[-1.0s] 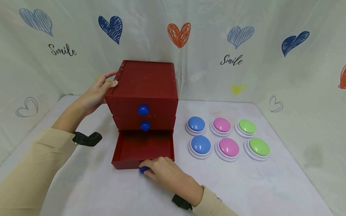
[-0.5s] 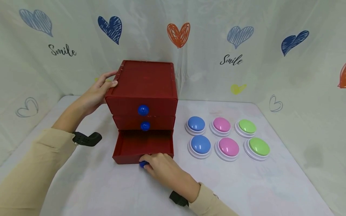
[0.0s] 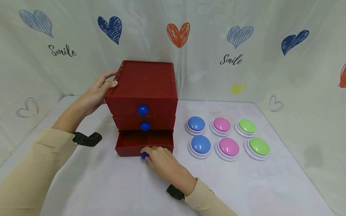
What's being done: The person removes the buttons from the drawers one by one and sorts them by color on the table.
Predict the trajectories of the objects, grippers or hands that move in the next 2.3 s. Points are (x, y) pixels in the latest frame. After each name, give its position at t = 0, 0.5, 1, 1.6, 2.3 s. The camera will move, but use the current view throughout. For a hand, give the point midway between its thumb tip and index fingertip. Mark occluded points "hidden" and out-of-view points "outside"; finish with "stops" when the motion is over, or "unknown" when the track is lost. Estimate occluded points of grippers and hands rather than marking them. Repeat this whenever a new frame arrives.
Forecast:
red drawer with blue knob: (144, 145) (145, 139) (145, 136) stops
right hand: (140, 157) (142, 147) (141, 141) stops

